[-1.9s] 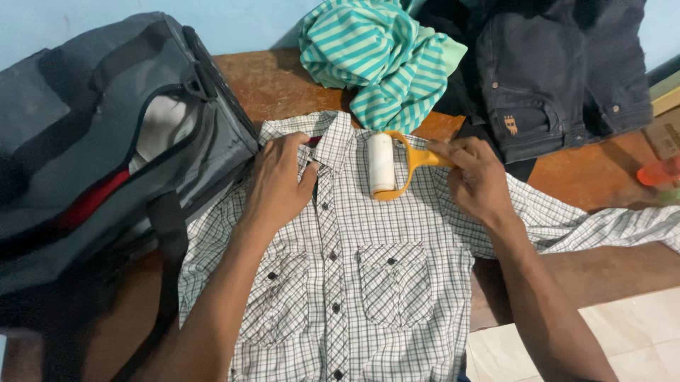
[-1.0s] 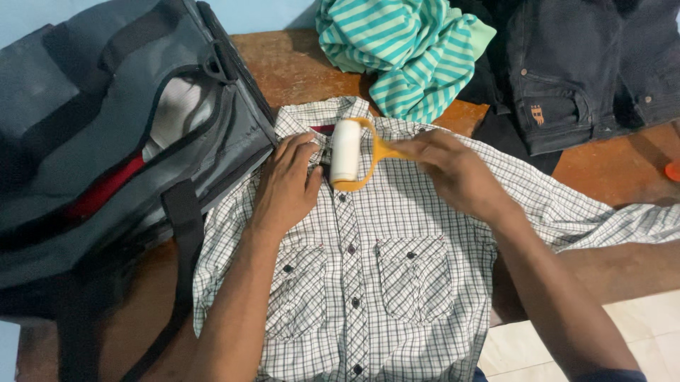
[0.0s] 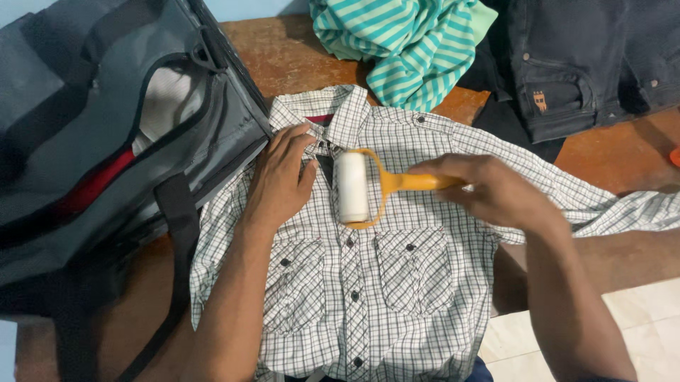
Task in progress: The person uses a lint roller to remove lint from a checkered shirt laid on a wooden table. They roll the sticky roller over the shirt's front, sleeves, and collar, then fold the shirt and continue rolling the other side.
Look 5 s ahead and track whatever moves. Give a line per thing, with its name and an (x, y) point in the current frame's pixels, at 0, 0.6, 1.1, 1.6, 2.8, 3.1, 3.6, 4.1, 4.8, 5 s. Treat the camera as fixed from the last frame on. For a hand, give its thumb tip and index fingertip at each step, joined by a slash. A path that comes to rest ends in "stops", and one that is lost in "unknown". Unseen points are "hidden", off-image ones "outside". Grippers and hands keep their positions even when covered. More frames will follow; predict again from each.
lint roller with yellow handle: (375, 186) (414, 190) (421, 185) (468, 176) (460, 202) (506, 216) (521, 230) (484, 234) (387, 257) (413, 244)
left hand: (314, 164)/(311, 140) (315, 163)/(311, 141) (317, 163)/(310, 135) (349, 181)/(345, 142) (368, 198)/(365, 155) (368, 198)/(365, 156) (367, 197)/(366, 154) (341, 209)/(338, 167) (326, 212)/(323, 169) (323, 211)/(319, 171)
right hand: (438, 199)/(412, 174) (472, 204)/(449, 175) (481, 185)/(459, 161) (536, 167)/(509, 153) (535, 211)/(509, 191) (582, 219)/(560, 207) (600, 229)/(577, 209) (553, 240)/(531, 216) (448, 260)/(427, 236) (471, 233)/(449, 220)

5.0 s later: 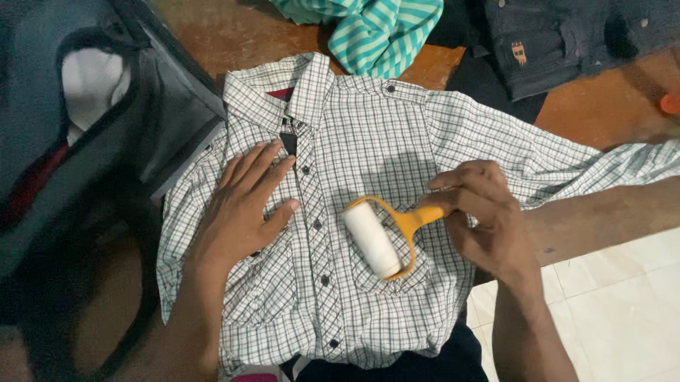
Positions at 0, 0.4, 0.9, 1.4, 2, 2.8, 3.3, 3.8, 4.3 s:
lint roller with yellow handle: (391, 231) (358, 248) (351, 231) (362, 210) (448, 179) (526, 142) (490, 243) (504, 252) (523, 264)
white checkered shirt: (324, 216) (324, 216) (324, 216) (324, 216) (324, 216) (324, 216) (324, 216) (329, 197) (339, 200)
left hand: (296, 203)/(289, 160) (294, 202)/(287, 161) (291, 201)/(286, 162) (293, 200)/(288, 163) (295, 199)/(290, 158) (394, 134)/(395, 95) (426, 114)/(427, 90) (546, 145)/(535, 133) (550, 134)/(542, 123)
right hand: (450, 214)/(427, 203) (419, 235)/(390, 220) (414, 225)/(385, 204) (426, 200)/(398, 182) (518, 176)/(496, 153) (580, 172)/(590, 144) (554, 242)/(545, 219) (537, 254)/(535, 215) (560, 262)/(557, 227)

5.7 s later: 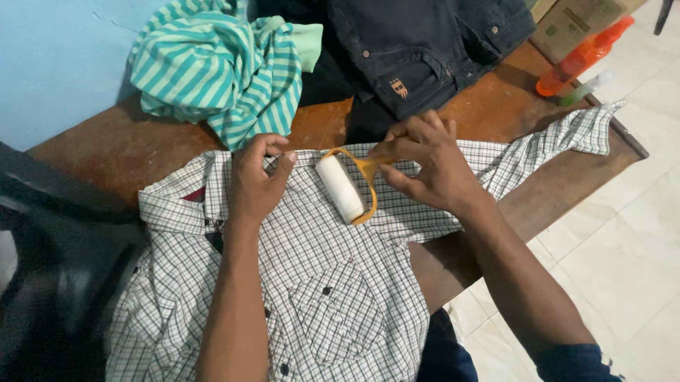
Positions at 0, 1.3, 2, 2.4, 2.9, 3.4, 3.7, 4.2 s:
lint roller with yellow handle: (357, 178) (371, 173) (425, 159) (403, 199) (413, 213) (441, 201) (498, 181) (494, 170)
left hand: (294, 153)/(283, 141) (289, 154)/(281, 140) (348, 195)/(348, 165) (347, 194)/(346, 161) (345, 192)/(344, 159) (364, 185)/(356, 160) (391, 208)/(384, 163) (395, 212)/(380, 157)
right hand: (387, 175)/(383, 156) (409, 163)/(397, 149) (453, 158)/(452, 142) (439, 193)/(431, 177) (454, 205)/(445, 189) (485, 200)/(477, 184) (537, 188)/(534, 165) (528, 169)/(526, 153)

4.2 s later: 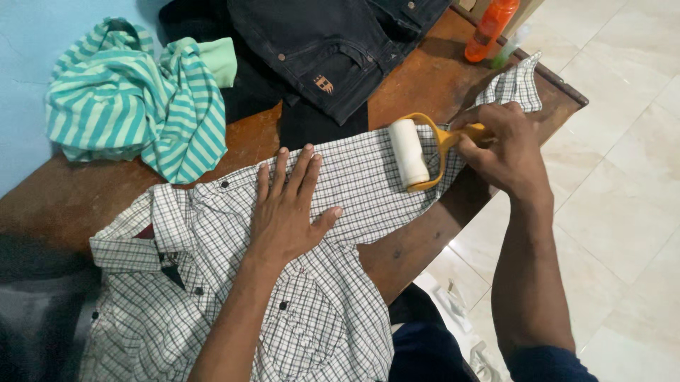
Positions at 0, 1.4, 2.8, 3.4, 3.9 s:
lint roller with yellow handle: (428, 147) (394, 105) (472, 152) (423, 101) (485, 85)
white checkered shirt: (240, 293) (240, 293) (243, 293) (246, 288) (238, 275)
left hand: (341, 209)/(316, 156) (335, 171)/(316, 145) (322, 180)/(320, 161) (339, 191)/(332, 190) (316, 181)/(316, 188)
right hand: (459, 141)/(455, 125) (422, 117)/(436, 96) (484, 195)/(488, 187) (451, 140)/(454, 118) (478, 127)/(484, 119)

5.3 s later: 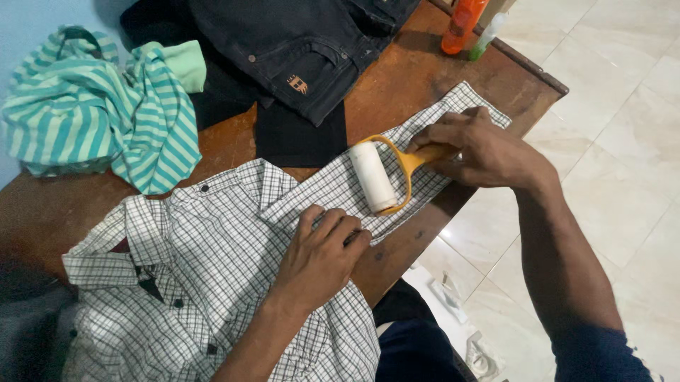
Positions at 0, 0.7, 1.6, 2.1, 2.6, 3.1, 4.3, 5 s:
lint roller with yellow handle: (391, 170) (381, 163) (421, 176) (451, 162) (424, 162) (406, 160) (494, 114) (492, 122)
white checkered shirt: (221, 295) (220, 301) (234, 271) stops
left hand: (357, 248)/(364, 238) (354, 263)/(354, 248) (365, 242)/(340, 210) (378, 237)/(361, 194) (387, 235)/(361, 181) (387, 232)/(360, 176) (422, 206)/(407, 157) (424, 208)/(408, 157)
right hand: (437, 169)/(418, 147) (416, 148)/(395, 138) (461, 171)/(438, 156) (489, 156)/(472, 141) (457, 156)/(441, 140) (442, 150)/(425, 140) (522, 96)/(514, 90) (513, 95)/(503, 96)

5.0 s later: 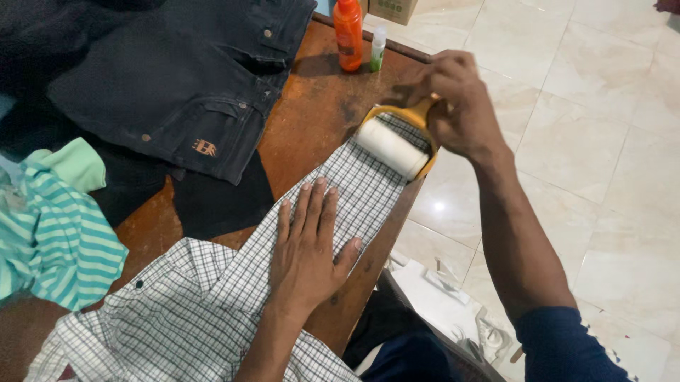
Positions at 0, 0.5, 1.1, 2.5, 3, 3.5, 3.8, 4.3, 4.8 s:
lint roller with yellow handle: (405, 134) (394, 130) (419, 104) hidden hidden (314, 205) stops
white checkered shirt: (197, 331) (197, 331) (197, 331) outside outside outside (219, 381) (228, 378) (228, 375)
left hand: (360, 240)/(331, 191) (360, 241)/(332, 191) (359, 239)/(330, 192) (200, 310)/(190, 294) (245, 322)/(213, 281) outside outside outside outside
right hand: (420, 99)/(410, 103) (410, 97)/(401, 101) (457, 91)/(441, 77) (522, 102)/(474, 68) (468, 76)/(440, 45) outside outside (264, 363)/(242, 342) (267, 348)/(258, 336)

